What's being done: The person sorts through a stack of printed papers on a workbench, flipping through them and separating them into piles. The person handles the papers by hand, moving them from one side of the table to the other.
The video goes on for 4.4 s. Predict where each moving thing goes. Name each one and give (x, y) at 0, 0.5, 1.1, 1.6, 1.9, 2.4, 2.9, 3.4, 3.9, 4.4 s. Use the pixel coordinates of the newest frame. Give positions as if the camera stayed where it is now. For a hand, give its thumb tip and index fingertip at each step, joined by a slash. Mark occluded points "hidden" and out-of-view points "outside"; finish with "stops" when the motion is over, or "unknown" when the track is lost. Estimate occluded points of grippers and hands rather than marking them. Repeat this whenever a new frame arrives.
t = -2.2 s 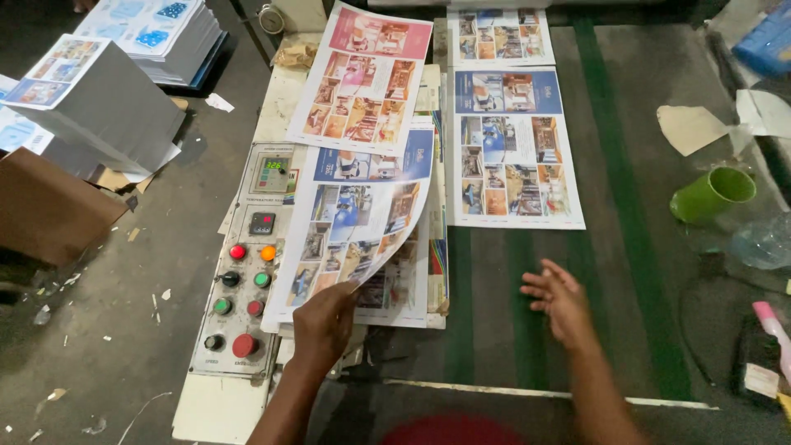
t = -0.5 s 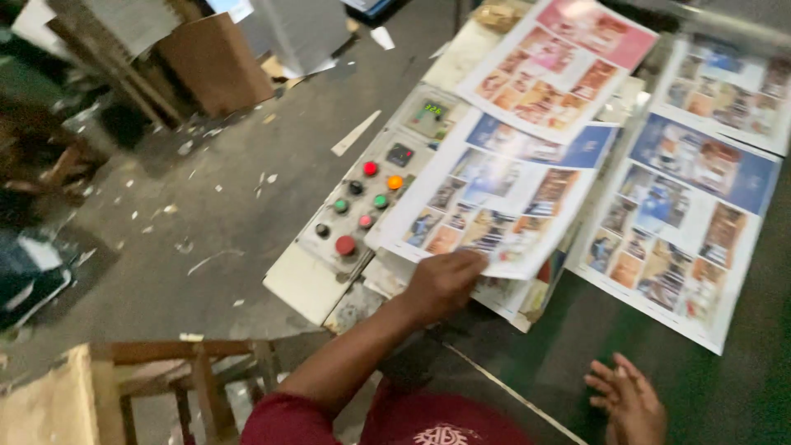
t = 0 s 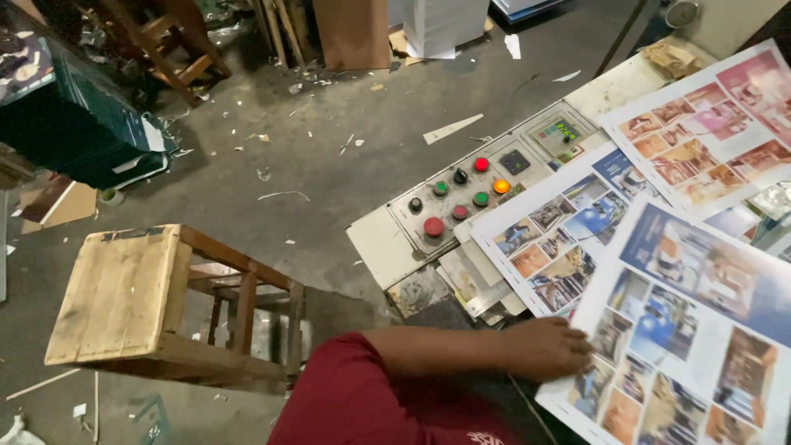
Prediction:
blue-headed printed sheet: (686, 334) (754, 433) outside outside outside outside outside outside hidden hidden
blue-headed printed sheet: (575, 229) (616, 228) (645, 243) (716, 342) (763, 426) outside outside outside stops
blue-headed printed sheet: hidden hidden hidden (775, 263) (775, 263) (780, 275) outside outside outside outside
blue-headed printed sheet: hidden hidden hidden hidden hidden hidden hidden (785, 270) (785, 270) outside
left hand: (574, 375)/(585, 362) (530, 302)/(544, 292) (543, 299)/(557, 294) outside/(630, 443) (563, 366)/(579, 341) (542, 303)/(555, 299) (552, 295)/(566, 292) (593, 431)/(616, 424) (550, 328)/(568, 300) (551, 309)/(560, 304)

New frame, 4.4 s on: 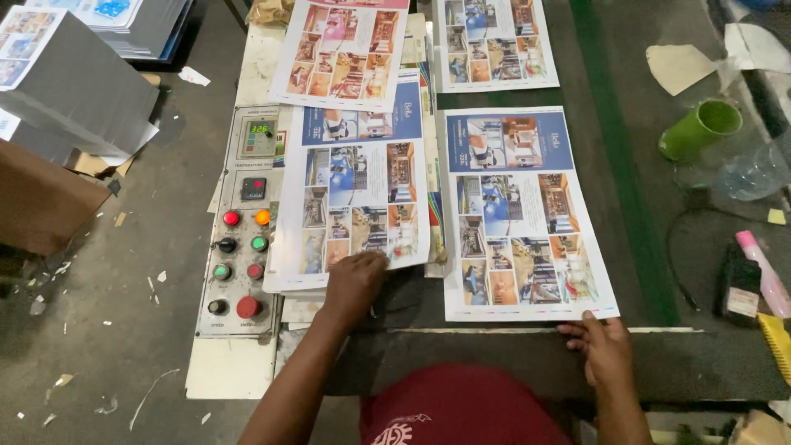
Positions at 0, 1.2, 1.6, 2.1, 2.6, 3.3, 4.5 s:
blue-headed printed sheet: (522, 213) (509, 30) (509, 30) (509, 30) (509, 30) hidden hidden
blue-headed printed sheet: (356, 188) (427, 109) (531, 215) (531, 185) (545, 99) stops
blue-headed printed sheet: hidden (341, 173) (341, 173) (364, 192) (353, 191) (540, 234) (507, 28)
blue-headed printed sheet: hidden hidden hidden hidden (399, 257) (399, 257) (418, 232)
left hand: (380, 269)/(382, 260) (460, 304)/(464, 279) (413, 289)/(398, 257) (368, 275)/(370, 265) (354, 270)/(358, 252) (411, 286)/(396, 254) (452, 317)/(458, 292)
right hand: (586, 312)/(584, 303) (487, 299)/(476, 283) (597, 322)/(594, 314) (581, 272)/(578, 267) (558, 258)/(561, 245) (593, 321)/(588, 312) (493, 311)/(482, 296)

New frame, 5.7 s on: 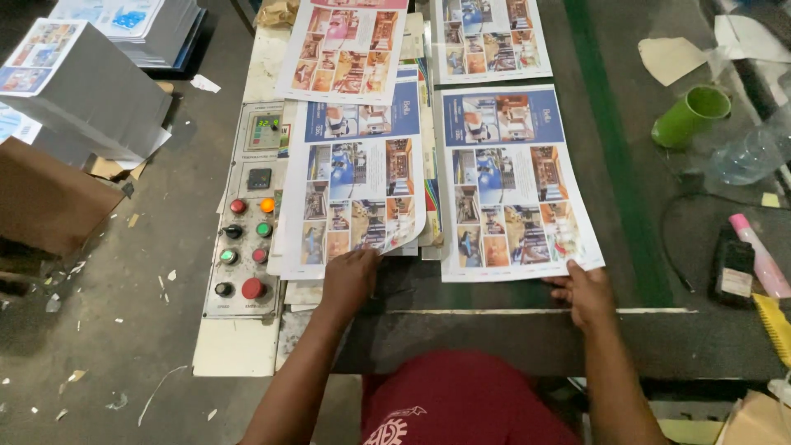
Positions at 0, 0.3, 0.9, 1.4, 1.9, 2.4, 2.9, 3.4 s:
blue-headed printed sheet: (513, 182) (477, 126) (477, 126) (477, 126) (477, 126) (477, 126) hidden hidden
blue-headed printed sheet: (355, 183) (348, 190) (469, 215) (535, 226) (512, 175) (497, 61) stops
blue-headed printed sheet: hidden hidden (332, 183) (350, 174) (350, 189) (426, 224) (527, 226) (523, 227)
left hand: (375, 260)/(373, 259) (361, 266)/(362, 253) (439, 287)/(436, 270) (376, 252)/(375, 242) (384, 260)/(380, 257) (480, 325)/(478, 307) (262, 259)/(247, 249) (320, 184)/(299, 159)
right hand: (569, 261)/(565, 254) (557, 247)/(547, 248) (551, 295)/(546, 287) (602, 326)/(600, 315) (572, 262)/(567, 257) (508, 308)/(495, 298) (608, 324)/(608, 313) (595, 326)/(595, 315)

